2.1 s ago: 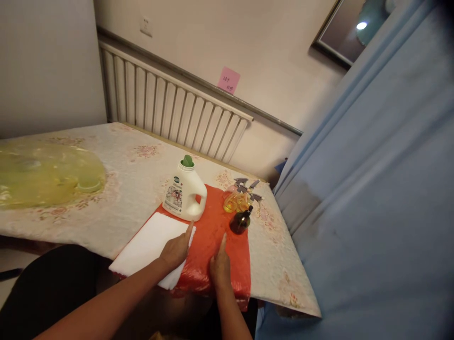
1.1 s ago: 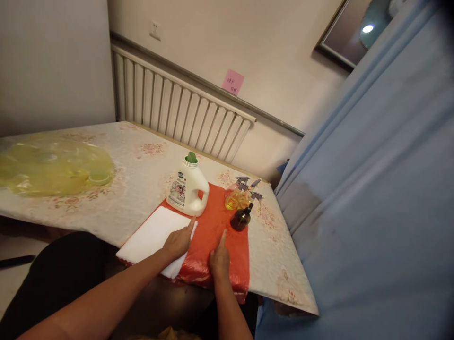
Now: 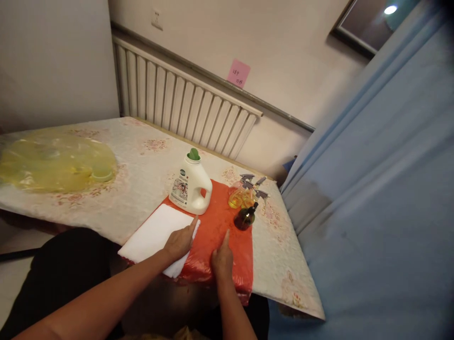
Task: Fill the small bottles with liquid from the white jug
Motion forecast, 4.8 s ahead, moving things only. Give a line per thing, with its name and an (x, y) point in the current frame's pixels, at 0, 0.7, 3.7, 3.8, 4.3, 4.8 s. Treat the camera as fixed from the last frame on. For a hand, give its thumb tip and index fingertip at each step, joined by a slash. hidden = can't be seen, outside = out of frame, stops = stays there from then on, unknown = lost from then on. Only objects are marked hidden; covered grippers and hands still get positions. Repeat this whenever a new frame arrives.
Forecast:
dark green bottle: (244, 219) (244, 219) (202, 253) stops
black pump head with tube: (254, 207) (254, 207) (209, 226) stops
left hand: (188, 236)/(197, 216) (188, 237)/(197, 216) (201, 243)/(214, 236) (201, 241)/(211, 235) (200, 245)/(210, 238) (207, 239)/(205, 228)
right hand: (220, 250)/(231, 231) (220, 251)/(230, 231) (196, 268)/(207, 233) stops

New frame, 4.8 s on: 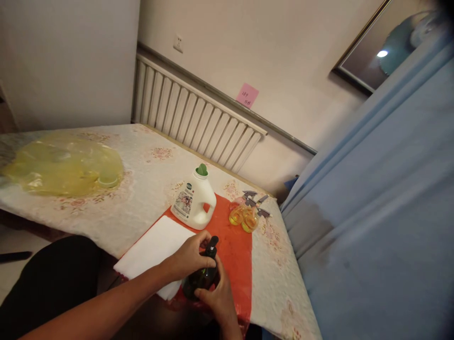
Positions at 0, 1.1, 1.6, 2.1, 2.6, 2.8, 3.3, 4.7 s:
dark green bottle: (203, 277) (202, 277) (210, 268) (215, 217) (219, 175) (217, 172) (215, 172) (212, 166)
black pump head with tube: (212, 246) (209, 229) (164, 207) (169, 224) stops
left hand: (211, 261)/(210, 248) (211, 239)/(210, 237) (173, 207)/(172, 209) (172, 226)/(174, 225) stops
right hand: (198, 292)/(210, 253) (198, 296)/(208, 256) (207, 284)/(217, 250) unknown

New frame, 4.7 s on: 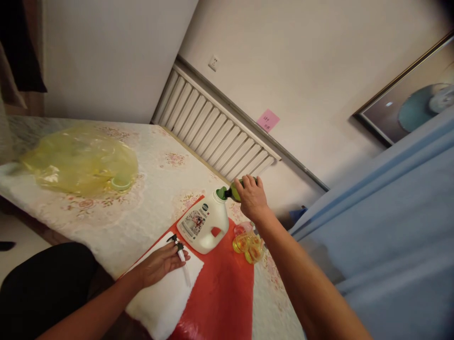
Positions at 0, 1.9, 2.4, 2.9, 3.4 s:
dark green bottle: (237, 192) hidden hidden (233, 291) (231, 294)
black pump head with tube: (177, 243) (187, 215) (203, 218) (209, 236) (216, 256)
left hand: (180, 247)/(183, 245) (197, 225)/(200, 222) (225, 236)/(221, 228) unknown

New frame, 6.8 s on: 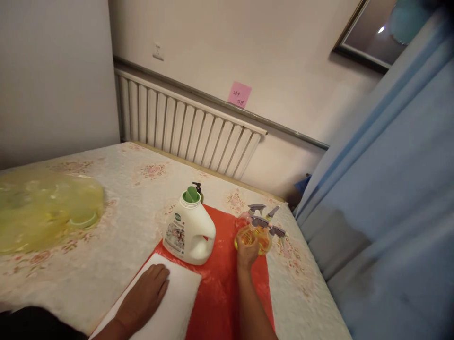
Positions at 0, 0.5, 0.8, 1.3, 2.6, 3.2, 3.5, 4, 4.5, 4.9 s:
clear yellow ribbed spray bottle: (248, 238) (220, 310) outside outside outside outside outside outside outside outside
gray trigger spray head with tube: (260, 222) (243, 279) (218, 339) outside outside outside outside outside outside (133, 300)
left hand: (168, 280)/(169, 278) (191, 288)/(195, 268) outside/(237, 304) outside/(223, 326) outside outside outside outside/(216, 315) outside/(215, 327) (173, 279)/(183, 267)
right hand: (240, 235)/(253, 234) (216, 315)/(228, 280) outside/(207, 312) outside/(211, 319) outside/(203, 333) outside/(196, 339) outside/(198, 331) outside/(202, 322) outside/(207, 319) outside/(210, 319)

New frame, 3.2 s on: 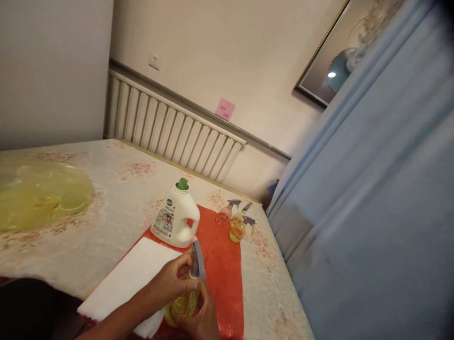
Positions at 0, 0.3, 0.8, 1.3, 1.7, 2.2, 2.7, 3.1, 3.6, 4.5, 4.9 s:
clear yellow ribbed spray bottle: (182, 305) (184, 304) (184, 301) (184, 303) (187, 300) (205, 279) (212, 215) (205, 194) (200, 190) (200, 188) (198, 187)
gray trigger spray head with tube: (198, 262) (199, 258) (196, 242) (199, 243) (168, 215) (145, 234) (144, 247) stops
left hand: (201, 285)/(194, 275) (197, 284)/(198, 275) (199, 259)/(202, 252) (199, 259)/(202, 255) (175, 228)/(180, 226) (151, 243)/(156, 237) (148, 254)/(154, 250) stops
right hand: (176, 316)/(184, 284) (179, 314)/(186, 277) (179, 317)/(188, 276) (180, 319)/(192, 277) (183, 317)/(194, 277) (203, 290)/(213, 259) (209, 222)/(215, 204) (206, 203)/(207, 186) (208, 196)/(204, 182) (209, 191)/(203, 181) (209, 189)/(202, 178)

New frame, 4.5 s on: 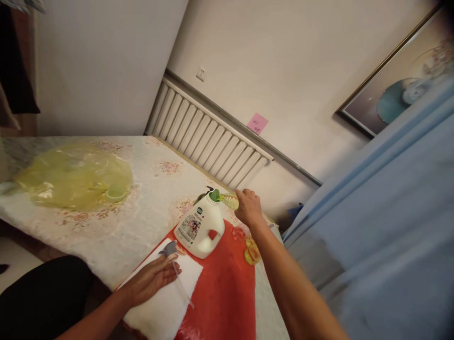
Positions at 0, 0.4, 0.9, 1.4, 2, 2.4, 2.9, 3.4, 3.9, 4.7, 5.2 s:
clear yellow ribbed spray bottle: (232, 201) (231, 200) (231, 198) (229, 193) (228, 194) (230, 202) (226, 270) (219, 286) (215, 293) (213, 297) (211, 305)
gray trigger spray head with tube: (170, 249) (169, 249) (169, 249) (169, 250) (168, 250) (167, 249) (182, 217) (203, 229) (218, 253) (221, 253) (227, 260)
left hand: (172, 257)/(177, 256) (171, 257)/(177, 256) (171, 256)/(177, 256) (171, 257)/(177, 256) (170, 257)/(176, 257) (171, 258)/(176, 256) (190, 229)/(190, 232) (211, 246)/(210, 241) (221, 272)/(220, 268) (225, 272)/(225, 257) (224, 274)/(230, 265)
right hand: (241, 207)/(236, 195) (241, 204)/(236, 191) (242, 201)/(236, 188) (239, 194)/(233, 185) (237, 193)/(230, 185) (239, 209)/(235, 195) (224, 279)/(229, 255) (216, 299)/(224, 269) (205, 304)/(217, 272) (204, 311)/(216, 273) (203, 318)/(212, 277)

